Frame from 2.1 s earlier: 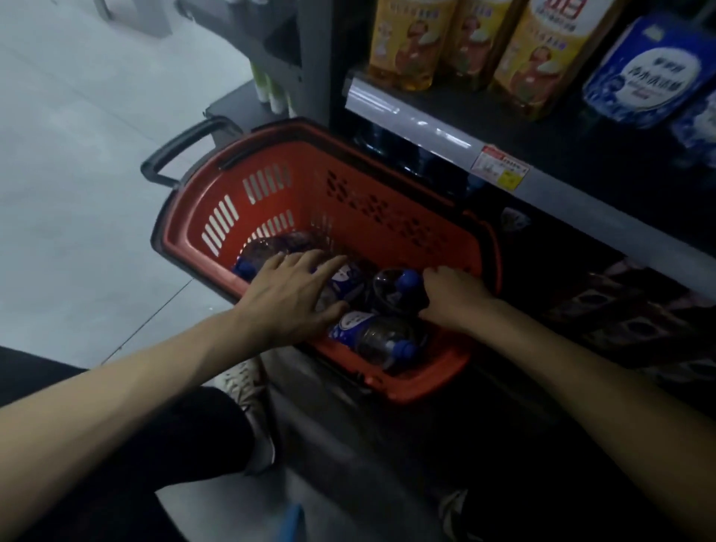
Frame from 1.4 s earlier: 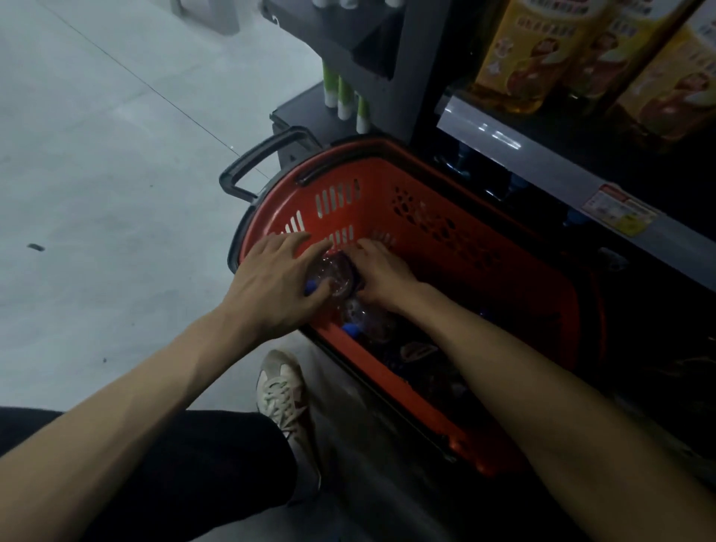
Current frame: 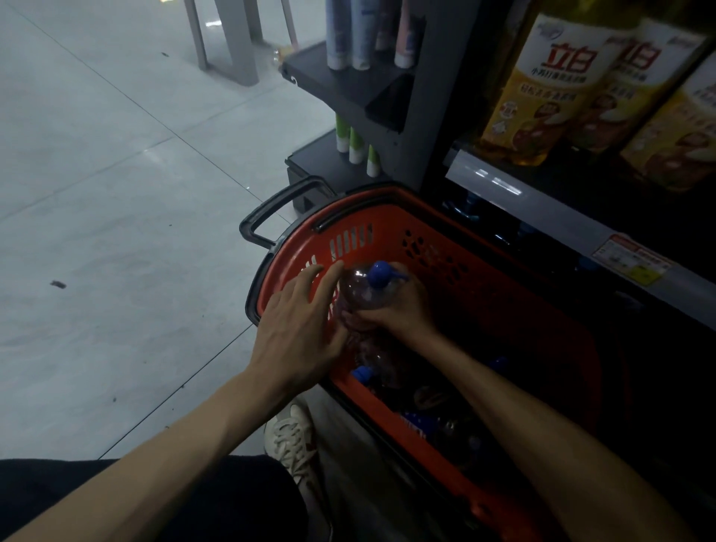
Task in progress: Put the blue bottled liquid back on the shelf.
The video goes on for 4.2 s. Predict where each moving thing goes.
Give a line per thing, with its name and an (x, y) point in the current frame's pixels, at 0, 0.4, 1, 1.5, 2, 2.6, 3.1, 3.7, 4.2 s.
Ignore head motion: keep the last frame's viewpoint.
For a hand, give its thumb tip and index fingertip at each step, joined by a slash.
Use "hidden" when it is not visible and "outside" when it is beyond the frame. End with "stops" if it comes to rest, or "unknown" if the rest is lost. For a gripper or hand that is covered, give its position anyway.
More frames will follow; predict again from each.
clear pump bottle with blue label: (367, 296) (435, 270) outside outside outside outside outside outside outside
left hand: (351, 320)/(335, 260) (407, 296)/(384, 224) (685, 389)/(628, 306) outside outside outside outside outside outside
right hand: (351, 317)/(376, 278) (422, 272)/(455, 196) (700, 329)/outside outside outside outside outside outside outside

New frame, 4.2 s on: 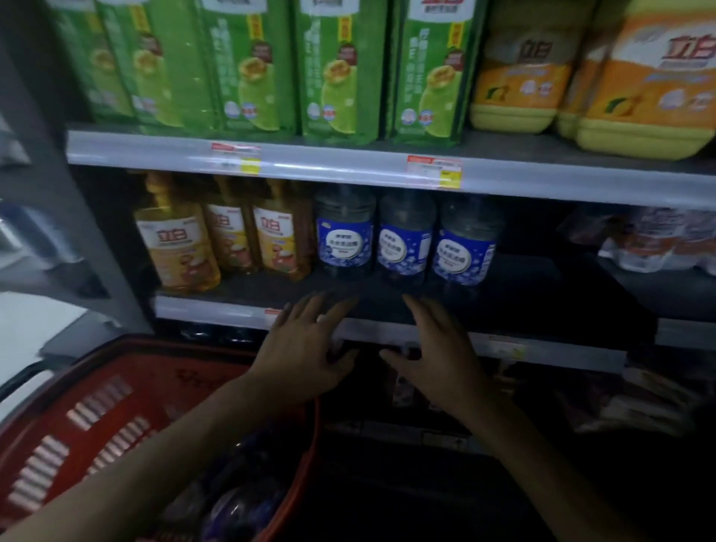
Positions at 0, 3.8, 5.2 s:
clear pump bottle with blue label: hidden (322, 318) (588, 299)
left hand: (354, 351)/(352, 295) (269, 300)/(282, 212) (548, 328)/(544, 263)
right hand: (381, 348)/(406, 293) (311, 384)/(322, 329) (530, 333)/(549, 311)

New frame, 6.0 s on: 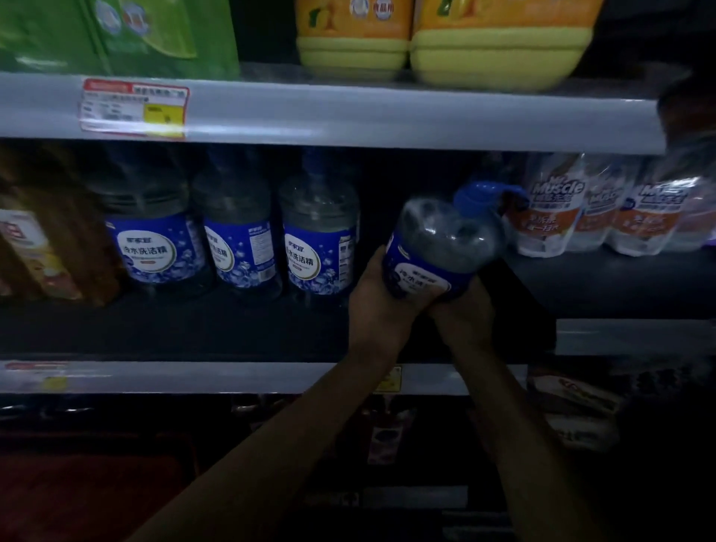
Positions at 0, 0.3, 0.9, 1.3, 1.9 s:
clear pump bottle with blue label: (439, 248) (422, 231) (400, 211) (399, 211) (392, 214)
left hand: (443, 292)/(403, 245) (426, 269)/(394, 234) (407, 258)/(387, 239) (398, 268)/(383, 250) (399, 335)/(386, 304)
right hand: (416, 280)/(442, 258) (419, 268)/(432, 258) (412, 254)/(422, 249) (410, 275)/(423, 260) (415, 332)/(433, 303)

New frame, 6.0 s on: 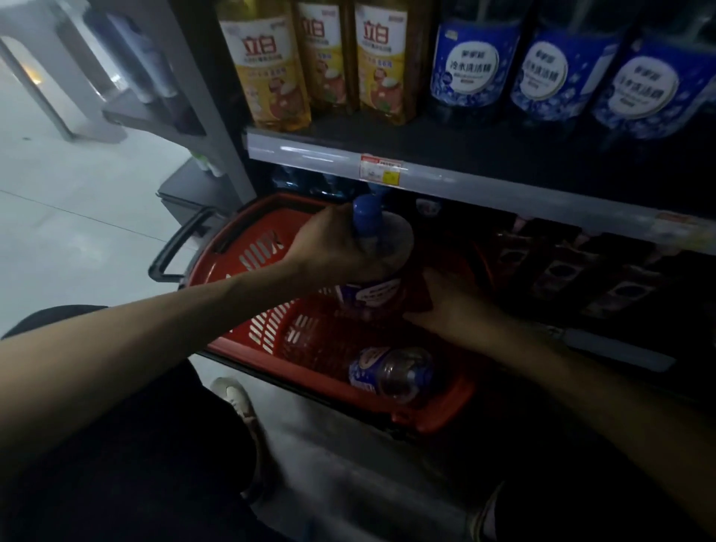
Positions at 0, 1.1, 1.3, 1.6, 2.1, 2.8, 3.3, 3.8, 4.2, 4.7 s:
clear pump bottle with blue label: (373, 263) (418, 206) (460, 196) (556, 196) outside outside outside outside outside outside
left hand: (394, 259)/(378, 226) (436, 189)/(400, 104) (445, 223)/(440, 171) (507, 262)/(508, 198) outside outside outside outside outside outside
right hand: (395, 316)/(402, 273) (402, 260)/(418, 206) (441, 244)/(449, 199) (513, 267)/(538, 197) outside outside outside outside outside outside

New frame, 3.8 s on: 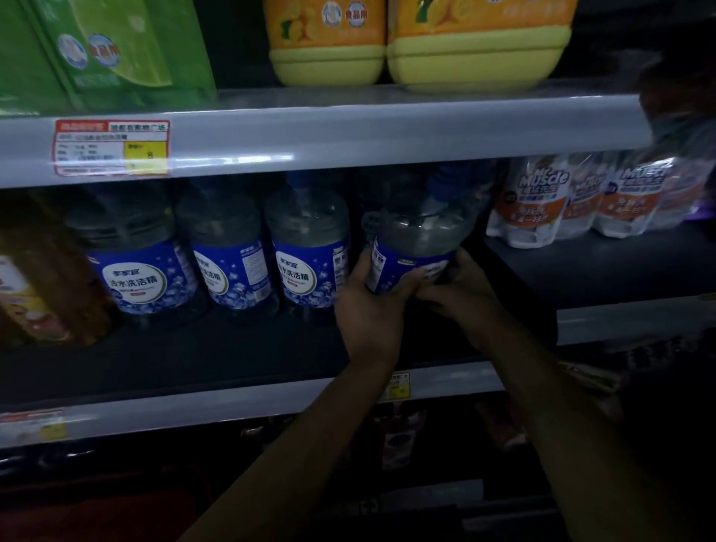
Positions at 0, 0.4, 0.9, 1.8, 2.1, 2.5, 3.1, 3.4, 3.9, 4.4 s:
clear pump bottle with blue label: (416, 240) (406, 240) (402, 245) (404, 251) stops
left hand: (418, 271)/(385, 243) (415, 264)/(379, 237) (409, 286)/(385, 259) (224, 431)/(219, 350) outside/(11, 487) outside outside outside outside outside
right hand: (406, 295)/(422, 247) (392, 279)/(420, 241) (407, 314)/(415, 272) (272, 414)/(278, 351) outside/(103, 503) outside outside outside outside outside

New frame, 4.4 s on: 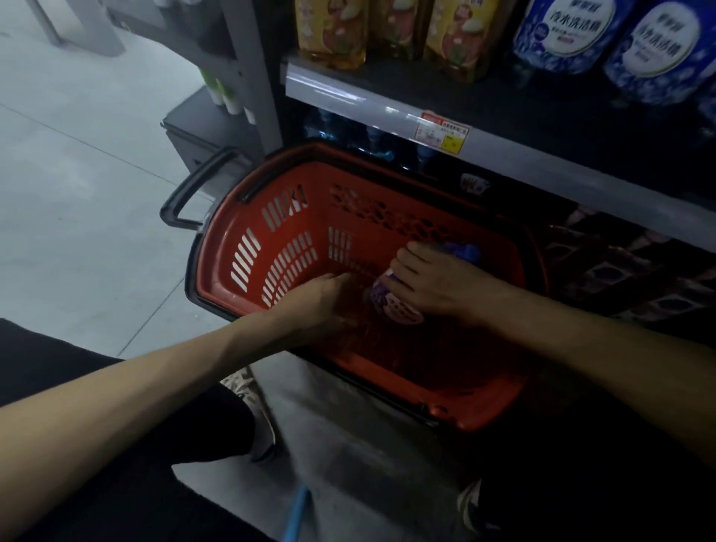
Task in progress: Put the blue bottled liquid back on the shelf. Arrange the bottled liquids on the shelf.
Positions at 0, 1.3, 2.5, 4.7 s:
clear pump bottle with blue label: (408, 291) (428, 198) (590, 50) (580, 36)
left hand: (358, 328)/(352, 281) (444, 237)/(415, 179) (592, 111)/(558, 14) (371, 323)/(356, 324)
right hand: (412, 276)/(403, 268) (415, 266)/(423, 187) (553, 101)/(592, 74) (495, 298)/(492, 291)

